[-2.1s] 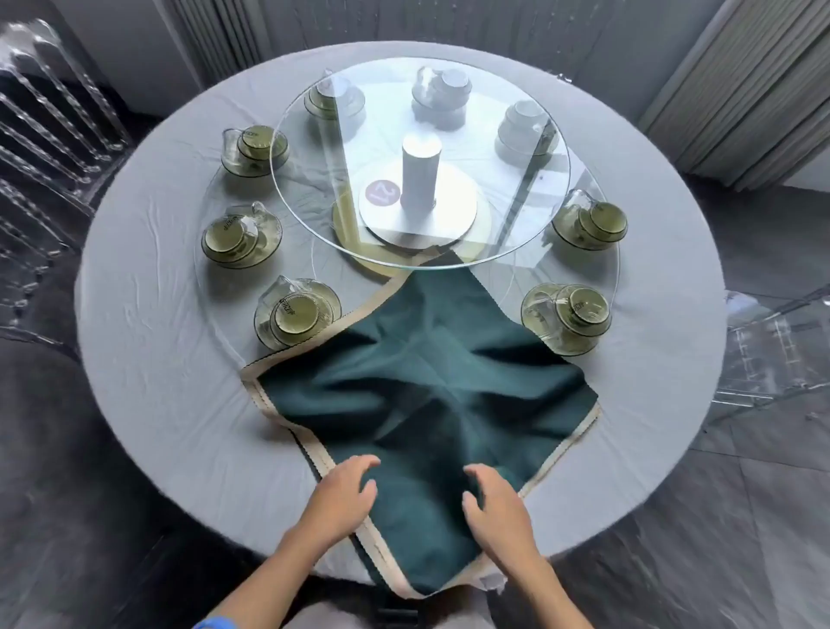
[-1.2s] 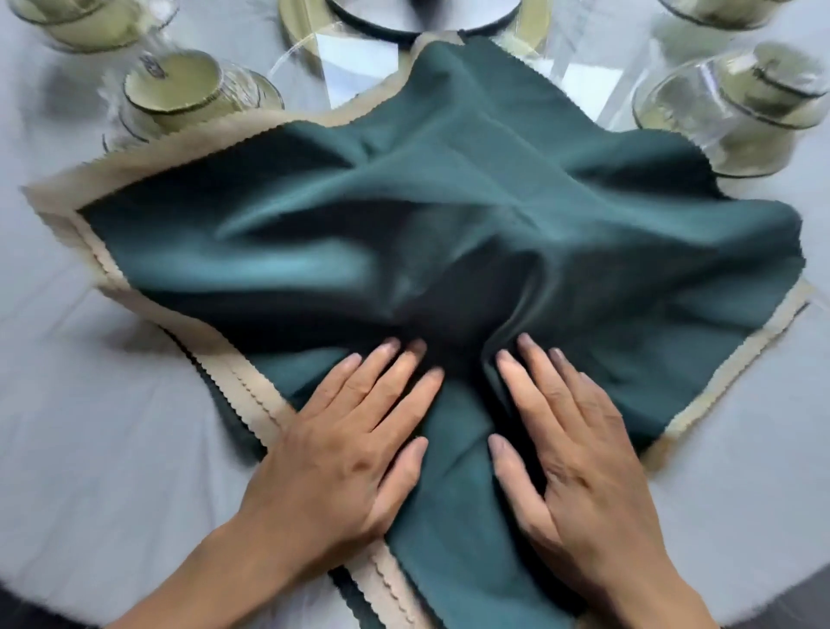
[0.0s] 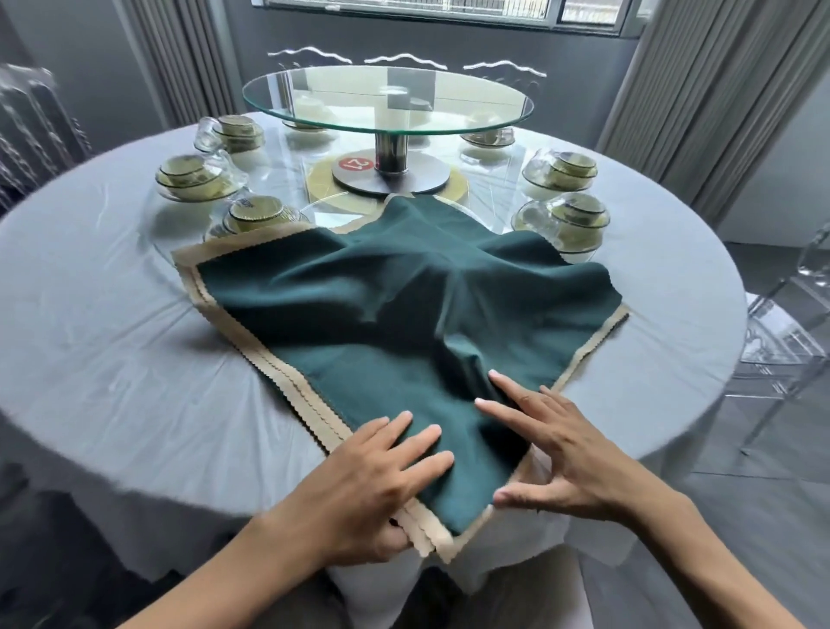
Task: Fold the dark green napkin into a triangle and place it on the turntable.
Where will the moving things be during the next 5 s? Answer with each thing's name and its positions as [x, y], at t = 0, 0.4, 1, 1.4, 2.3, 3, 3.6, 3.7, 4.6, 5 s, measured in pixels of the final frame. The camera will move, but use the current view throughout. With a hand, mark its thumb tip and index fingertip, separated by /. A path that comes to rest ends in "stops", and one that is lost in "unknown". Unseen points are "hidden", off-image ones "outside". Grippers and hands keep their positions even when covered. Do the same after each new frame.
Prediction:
dark green napkin: [421, 331] [418, 300] [423, 331] [419, 303] [424, 330] [417, 343] [418, 344] [419, 340] [419, 337] [431, 330]
left hand: [405, 530]/[440, 467] [417, 410]/[419, 424] [400, 530]/[441, 483] [409, 393]/[423, 392] [409, 461]/[402, 471] [389, 520]/[405, 481] [401, 501]/[405, 495] [400, 499]/[401, 495] [396, 491]/[401, 460] [354, 433]/[365, 421]
right hand: [490, 497]/[474, 399] [519, 445]/[499, 372] [577, 359]/[554, 335] [539, 416]/[519, 366] [502, 447]/[489, 430] [461, 542]/[439, 487] [461, 518]/[451, 484] [465, 531]/[448, 485] [476, 457]/[473, 462] [504, 465]/[467, 405]

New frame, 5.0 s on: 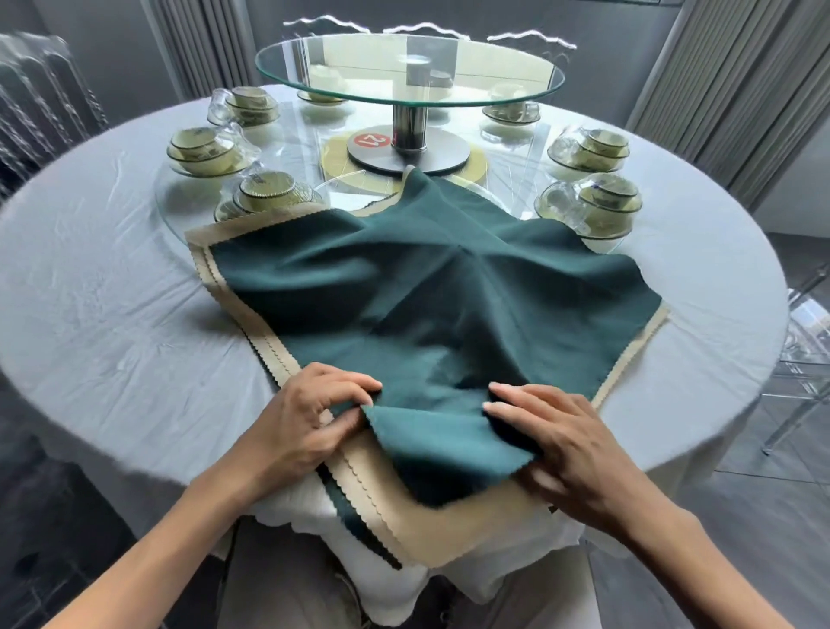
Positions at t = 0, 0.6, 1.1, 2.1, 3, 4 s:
dark green napkin: [447, 318] [441, 316] [458, 356] [472, 365] [454, 352] [434, 365]
left hand: [364, 423]/[376, 410] [334, 401]/[358, 401] [360, 386]/[351, 421] [422, 387]/[418, 341] [407, 451]/[422, 403] [344, 463]/[369, 414]
right hand: [520, 462]/[483, 398] [546, 434]/[490, 374] [623, 446]/[580, 452] [595, 295]/[605, 291] [505, 453]/[493, 397] [493, 431]/[506, 368]

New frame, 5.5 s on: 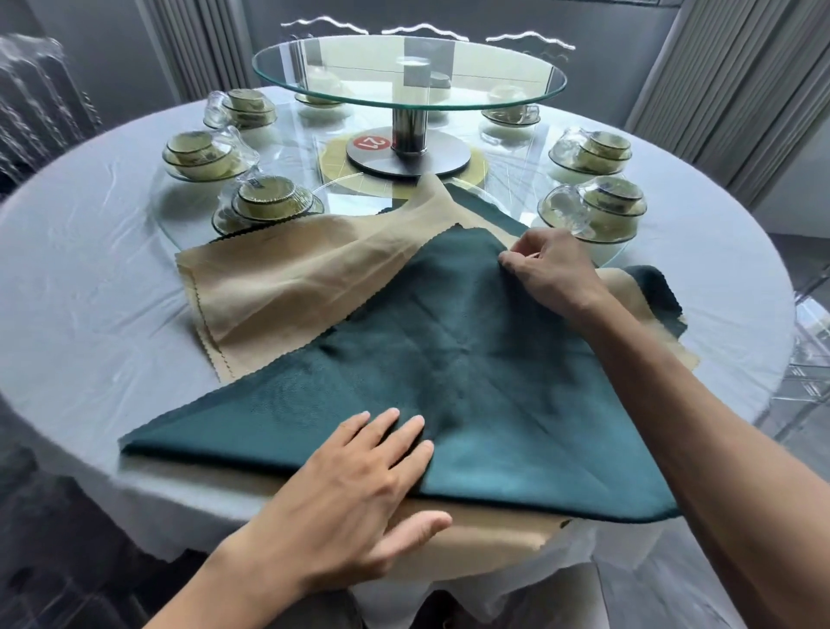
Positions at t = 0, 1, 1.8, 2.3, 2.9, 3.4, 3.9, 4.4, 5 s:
dark green napkin: [441, 383] [459, 385] [451, 360] [444, 353] [432, 345] [430, 348] [431, 351] [446, 351] [444, 349]
left hand: [430, 496]/[415, 448] [435, 277]/[423, 263] [400, 249]/[399, 261] [395, 250]/[395, 257] [480, 447]/[480, 415] [465, 457]/[469, 408] [467, 453]/[467, 409] [341, 451]/[346, 388] [153, 438]/[186, 414]
right hand: [502, 255]/[505, 263] [520, 255]/[521, 234] [497, 228]/[498, 231] [487, 222]/[488, 228] [479, 212]/[482, 215] [480, 423]/[482, 380] [595, 406]/[610, 362] [486, 446]/[494, 393] [468, 452]/[483, 398]

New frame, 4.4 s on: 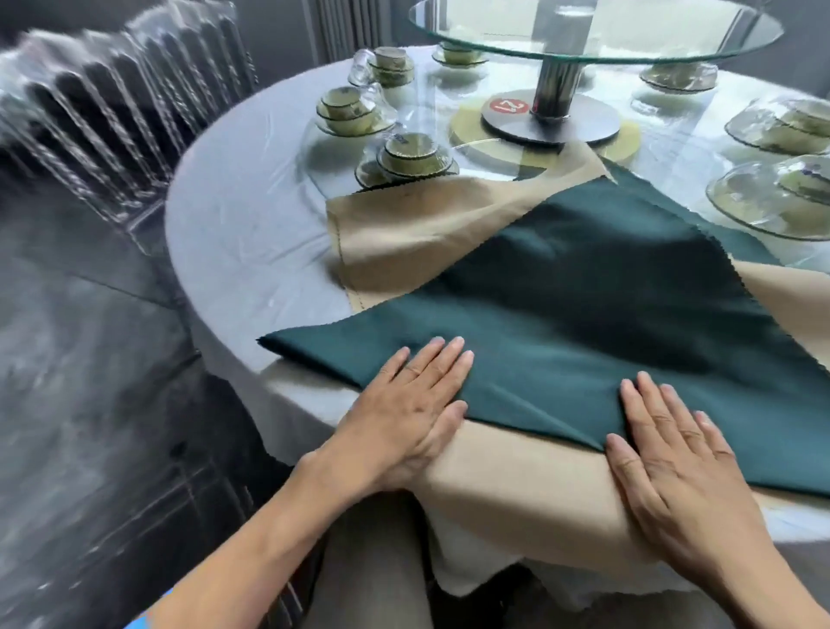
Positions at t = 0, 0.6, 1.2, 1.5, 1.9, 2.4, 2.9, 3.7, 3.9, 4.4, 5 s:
dark green napkin: [584, 331] [584, 327] [602, 334] [585, 377] [600, 377] [606, 377] [590, 369] [594, 373] [599, 375] [582, 382] [582, 373]
left hand: [462, 408]/[468, 350] [298, 359]/[326, 344] [376, 236]/[382, 223] [458, 243]/[472, 239] [486, 255]/[483, 236] [493, 255]/[485, 234] [423, 356]/[421, 326] [435, 397]/[419, 338] [418, 389]/[398, 332] [570, 499]/[531, 423] [601, 521]/[538, 422]
right hand: [612, 438]/[624, 386] [595, 440]/[612, 389] [492, 426]/[487, 425] [504, 461]/[508, 420] [532, 430]/[552, 430] [518, 431]/[519, 396] [510, 443]/[520, 392] [511, 442]/[519, 389] [508, 443]/[516, 391] [786, 518]/[716, 411] outside

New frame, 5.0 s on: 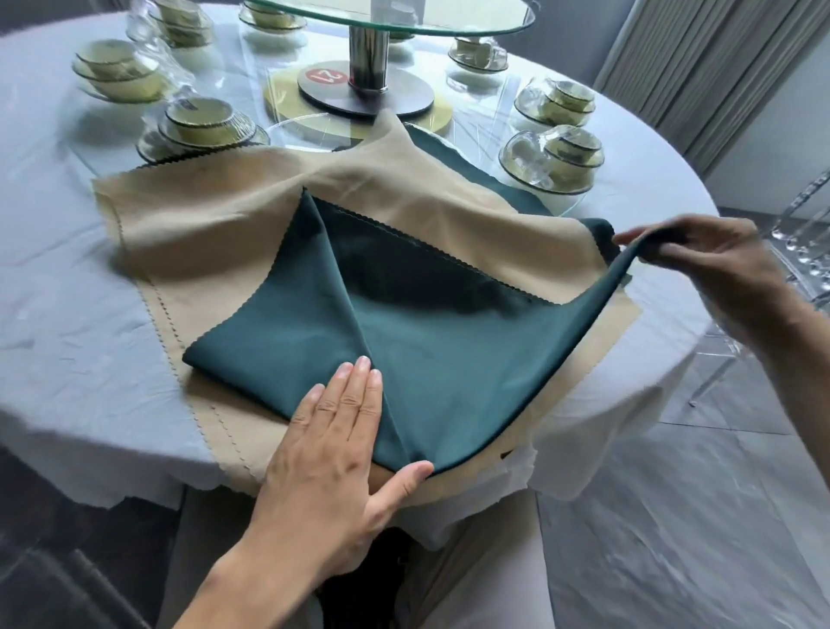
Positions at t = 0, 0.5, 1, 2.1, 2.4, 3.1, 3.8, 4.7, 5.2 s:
dark green napkin: [396, 331] [353, 319] [320, 341] [314, 336] [299, 336] [306, 339] [305, 337] [314, 331] [292, 342]
left hand: [424, 460]/[370, 385] [389, 474]/[369, 377] [210, 475]/[273, 387] [251, 490]/[318, 411] [255, 492]/[316, 414] [239, 475]/[276, 400] [278, 471]/[297, 449] [276, 426]/[313, 401] [227, 295]/[257, 249]
right hand: [633, 253]/[625, 240] [376, 192]/[388, 189] [366, 223]/[381, 217] [335, 213]/[355, 207] [332, 301]/[344, 305] [352, 454]/[351, 372] [314, 483]/[305, 396] [395, 407]/[365, 357] [468, 319]/[409, 315]

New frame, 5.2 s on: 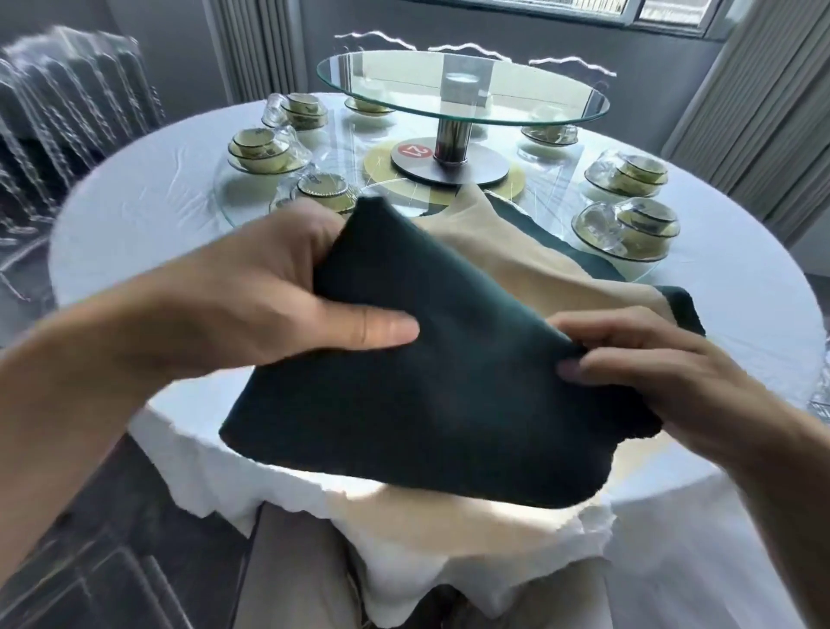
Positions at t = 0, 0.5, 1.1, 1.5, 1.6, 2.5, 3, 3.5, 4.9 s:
dark green napkin: [434, 383] [457, 435] [464, 454] [454, 436] [459, 438] [470, 416] [477, 435] [468, 447] [468, 399]
left hand: [412, 345]/[428, 313] [451, 350]/[462, 349] [443, 359]/[455, 321] [353, 430]/[367, 379] [328, 442]/[342, 394] [412, 340]/[425, 332] [407, 380]/[418, 378] [371, 416]/[394, 413] [495, 459]/[484, 413]
right hand: [571, 377]/[519, 369] [536, 375]/[514, 360] [469, 361]/[464, 326] [560, 434]/[554, 383] [581, 443]/[572, 397] [531, 343]/[527, 347] [577, 411]/[567, 400] [544, 478]/[523, 468] [493, 416]/[481, 375]

